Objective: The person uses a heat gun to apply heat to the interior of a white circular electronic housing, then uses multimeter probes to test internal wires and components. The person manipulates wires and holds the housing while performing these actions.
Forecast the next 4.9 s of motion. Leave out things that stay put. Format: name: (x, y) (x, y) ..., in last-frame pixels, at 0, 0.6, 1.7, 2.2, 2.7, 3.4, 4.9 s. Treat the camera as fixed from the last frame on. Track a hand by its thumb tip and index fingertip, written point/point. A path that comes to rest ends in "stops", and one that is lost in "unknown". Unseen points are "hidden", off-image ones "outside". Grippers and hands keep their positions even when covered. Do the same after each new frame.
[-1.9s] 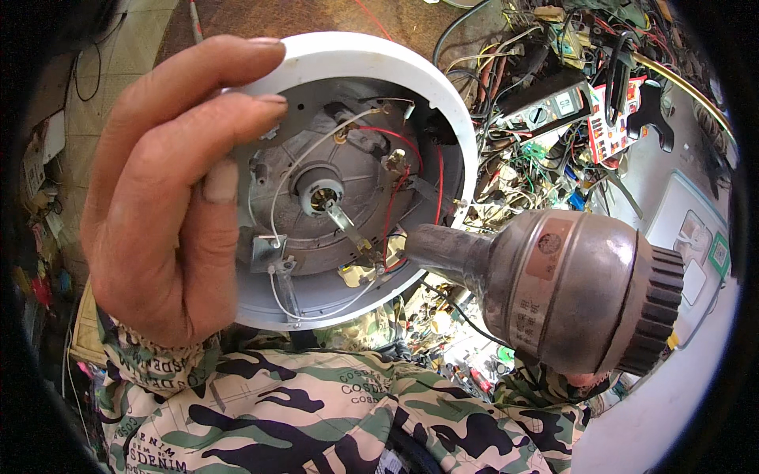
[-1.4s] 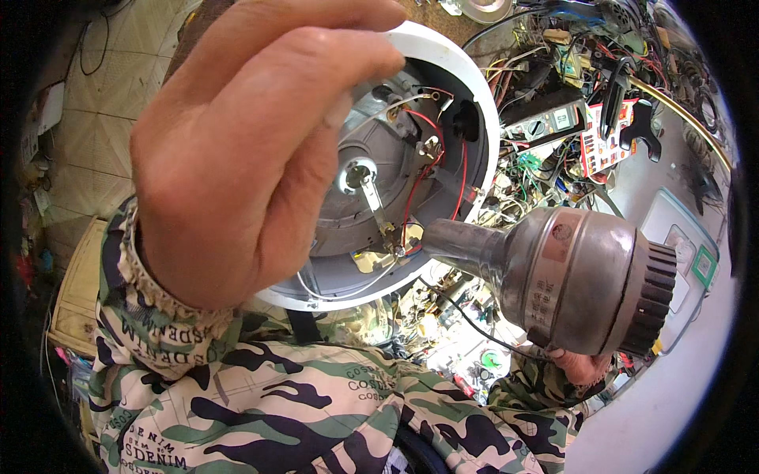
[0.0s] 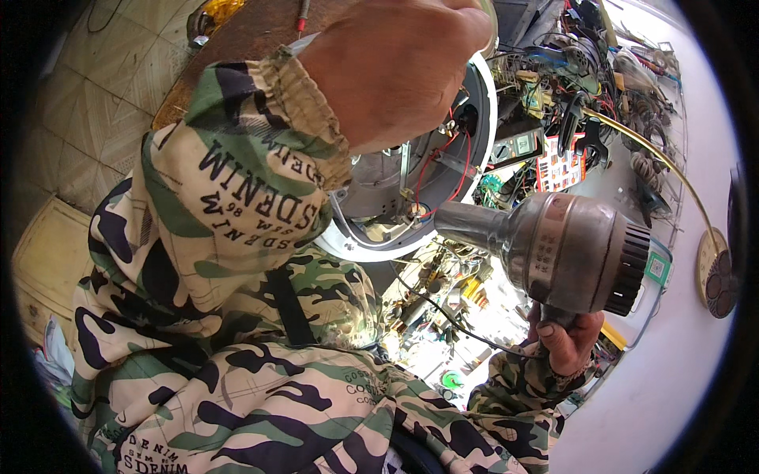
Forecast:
silver heat gun: (560, 251) (567, 245) (558, 245) (551, 235) (557, 231) (562, 224) (521, 225)
white circular electronic housing: (397, 172) (395, 181) (401, 180) (413, 172) (415, 168) (422, 154) (418, 141)
left hand: (472, 64)/(497, 45) (474, 82)/(487, 64) (450, 53)/(470, 45) (443, 54)/(466, 47) (432, 50)/(457, 45) (442, 38)/(467, 37) (381, 33)/(404, 26)
right hand: (544, 326)/(549, 292) (547, 322)/(552, 286) (543, 318)/(549, 284) (545, 311)/(545, 284) (550, 305)/(546, 278) (554, 299)/(552, 269) (527, 295)/(525, 256)

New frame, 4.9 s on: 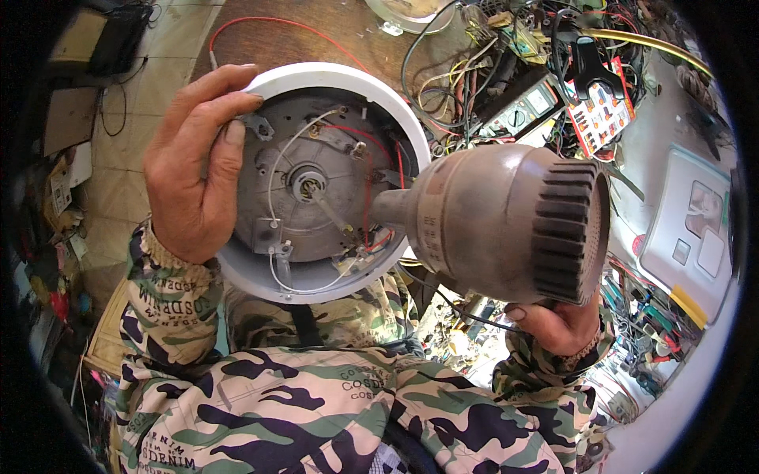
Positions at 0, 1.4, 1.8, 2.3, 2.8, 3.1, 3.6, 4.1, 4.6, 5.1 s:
silver heat gun: (492, 223) (319, 319) (297, 317) (271, 309) (266, 301) (269, 304) (269, 308) (289, 317) (286, 315) (271, 307)
white circular electronic housing: (314, 184) (330, 173) (344, 178) (344, 179) (345, 178) (343, 180) (341, 180) (330, 180) (330, 178) (339, 178)
left hand: (231, 123)/(251, 98) (219, 154)/(221, 116) (247, 165)/(257, 123) (259, 159)/(282, 128) (260, 158)/(284, 126) (261, 162)/(283, 130) (261, 158)/(288, 130) (267, 152)/(293, 129) (265, 152)/(292, 129) (262, 152)/(287, 129)
right hand: (508, 308)/(503, 260) (367, 370)/(388, 325) (332, 391)/(366, 349) (289, 391)/(334, 355) (280, 387)/(325, 353) (286, 389)/(329, 354) (294, 392)/(328, 357) (307, 393)/(338, 360) (307, 390)/(336, 357) (298, 390)/(328, 353)

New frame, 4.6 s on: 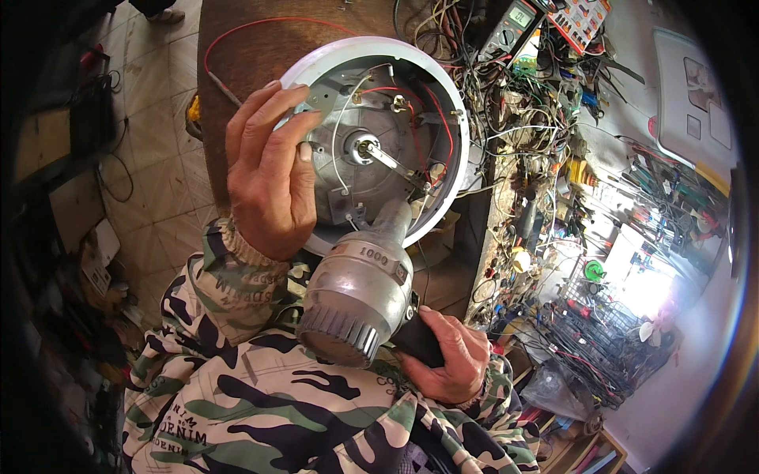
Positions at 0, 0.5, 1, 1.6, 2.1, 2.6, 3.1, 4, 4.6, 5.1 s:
silver heat gun: (362, 287) (347, 284) (348, 286) (355, 291) (354, 291) (349, 290) (348, 286) (335, 259) (338, 256) (349, 254)
white circular electronic housing: (363, 146) (371, 143) (365, 141) (350, 134) (352, 134) (359, 134) (369, 141) (372, 148) stops
right hand: (402, 350)/(421, 307) (394, 353)/(412, 306) (393, 352)/(410, 304) (391, 355)/(410, 305) (390, 354)/(410, 305) (387, 355)/(408, 305) (387, 357)/(409, 306) (377, 338)/(400, 293) (372, 338)/(402, 291) (380, 339)/(411, 294)

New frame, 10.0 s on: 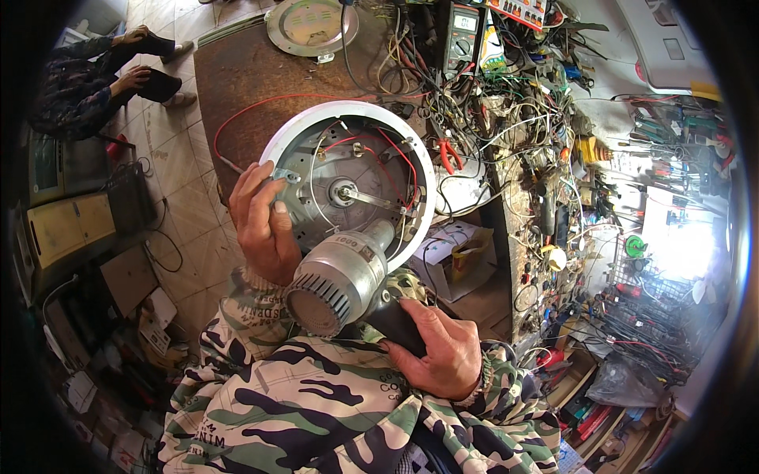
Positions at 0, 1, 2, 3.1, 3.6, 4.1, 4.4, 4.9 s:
silver heat gun: hidden (340, 275) (343, 275) (348, 276) (346, 276) (344, 277) (343, 278) (594, 263)

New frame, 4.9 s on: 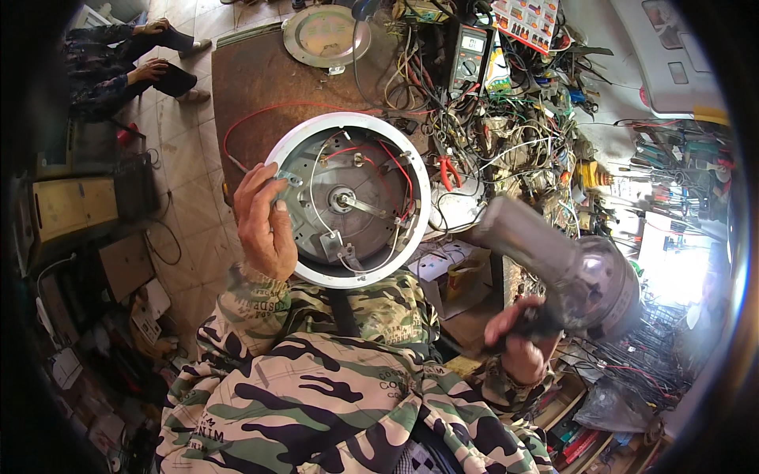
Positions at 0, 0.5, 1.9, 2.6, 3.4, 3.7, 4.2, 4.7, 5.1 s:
silver heat gun: (575, 278) (618, 233) (576, 159) (589, 170) stops
red multimeter probe: (238, 165) (238, 165) (238, 165) (238, 165) (195, 167) (244, 242) (248, 224) (244, 214) (271, 233)
left hand: (280, 202)/(284, 183) (262, 209)/(259, 182) (237, 218)/(227, 193) (211, 188)/(202, 185) (179, 175)/(185, 177) (198, 218)/(212, 226) (220, 215)/(227, 232) (226, 213)/(233, 221) (245, 213)/(251, 214)
right hand: (512, 333)/(525, 293) (565, 247)/(573, 242) (557, 168)/(559, 175) (465, 201)/(465, 201) (439, 213)/(439, 210) (443, 213)/(443, 210) (459, 186)/(462, 192) (444, 173)/(453, 170) (518, 232)/(516, 216)

